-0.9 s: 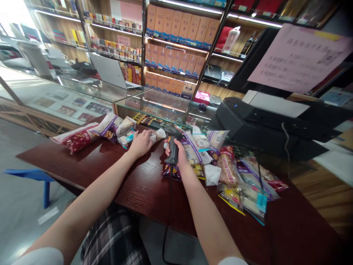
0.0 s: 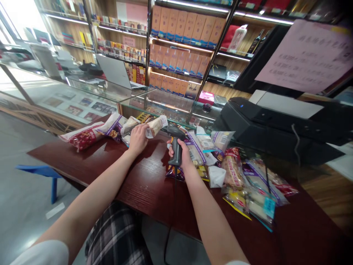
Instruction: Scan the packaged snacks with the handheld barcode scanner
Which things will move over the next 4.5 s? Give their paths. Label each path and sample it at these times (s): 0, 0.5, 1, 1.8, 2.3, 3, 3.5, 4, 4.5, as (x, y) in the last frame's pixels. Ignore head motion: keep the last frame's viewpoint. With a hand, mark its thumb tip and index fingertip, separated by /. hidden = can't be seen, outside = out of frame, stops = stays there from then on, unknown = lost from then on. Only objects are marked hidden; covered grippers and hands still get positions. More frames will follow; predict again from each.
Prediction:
white cake packet with red stripe: (156, 126) (154, 124) (152, 123) (146, 124) (139, 125) (136, 124) stops
left hand: (145, 138)/(149, 127) (151, 131)/(146, 127) (144, 125)/(148, 125) (145, 128)/(139, 122) (147, 134)/(147, 128) (144, 132)/(147, 128) stops

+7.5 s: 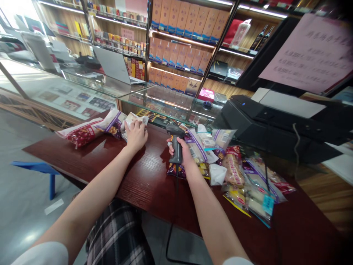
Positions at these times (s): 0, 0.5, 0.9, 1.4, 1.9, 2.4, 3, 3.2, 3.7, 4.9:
black handheld barcode scanner: (176, 140) (177, 140) (180, 141) (205, 156) (203, 157) (202, 158) (206, 157) (201, 159) (197, 160) (207, 162)
white cake packet with red stripe: (136, 120) (137, 121) (130, 126) stops
purple-trimmed bread bag: (175, 168) (175, 168) (175, 168) (175, 168) (182, 165) (178, 159) (151, 125) (154, 127) (162, 137) (147, 143)
left hand: (146, 131)/(147, 127) (148, 132)/(150, 128) (161, 140)/(164, 139) (169, 153)/(173, 144) (172, 158)/(173, 145) (166, 159)/(167, 145) (140, 126)/(145, 127) (141, 125)/(148, 125) (147, 131)/(154, 133) (158, 149)/(155, 144)
right hand: (176, 137)/(169, 141) (178, 136)/(169, 140) (180, 136)/(172, 139) (205, 142)/(198, 144) (201, 155)/(198, 156) (199, 154)/(198, 154) (204, 155)/(202, 154) (199, 157)/(196, 156) (196, 158)/(192, 159) (213, 157)/(197, 158)

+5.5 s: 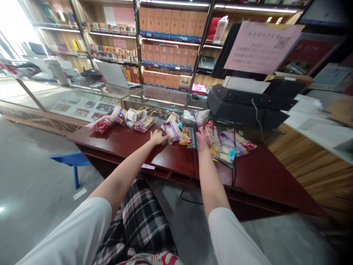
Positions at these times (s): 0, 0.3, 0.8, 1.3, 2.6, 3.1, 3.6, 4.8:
black handheld barcode scanner: (191, 132) (190, 133) (186, 134) (184, 133) (185, 133) (201, 126) stops
purple-trimmed bread bag: (172, 132) (171, 131) (163, 130) (157, 122) (159, 127) (152, 115) (147, 117) (147, 117)
yellow snack packet: (184, 139) (184, 139) (184, 139) (184, 139) (184, 139) (184, 139) (184, 139) (161, 126)
left hand: (169, 135)/(164, 137) (168, 137)/(166, 137) (160, 131)/(156, 127) (159, 131)/(154, 124) (160, 133)/(156, 124) (152, 121)/(148, 115) (160, 126)/(162, 121) (171, 132)/(167, 127)
right hand: (201, 124)/(187, 129) (199, 126)/(185, 131) (194, 129)/(182, 133) (194, 130)/(182, 133) (184, 133)/(181, 133) (200, 125)/(193, 125) (199, 124)/(196, 125) (200, 124)/(198, 125)

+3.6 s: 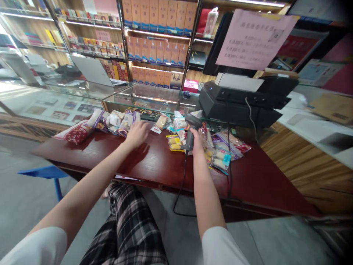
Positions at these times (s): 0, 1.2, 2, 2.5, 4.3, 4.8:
black handheld barcode scanner: (191, 130) (193, 130) (178, 135) stops
yellow snack packet: (175, 143) (149, 130) (155, 125) (158, 122) (147, 137) (147, 137)
white cake packet with red stripe: (161, 122) (161, 122) hidden hidden (150, 117) (153, 120)
left hand: (147, 131)/(149, 125) (160, 137)/(156, 130) (140, 121)/(152, 119) (151, 122)/(153, 120) (147, 117)/(153, 119) (148, 118)/(157, 118)
right hand: (191, 129)/(188, 128) (191, 129)/(190, 129) (174, 135)/(176, 134) (175, 135)/(177, 133) (179, 132)/(179, 132) (177, 132)/(177, 132)

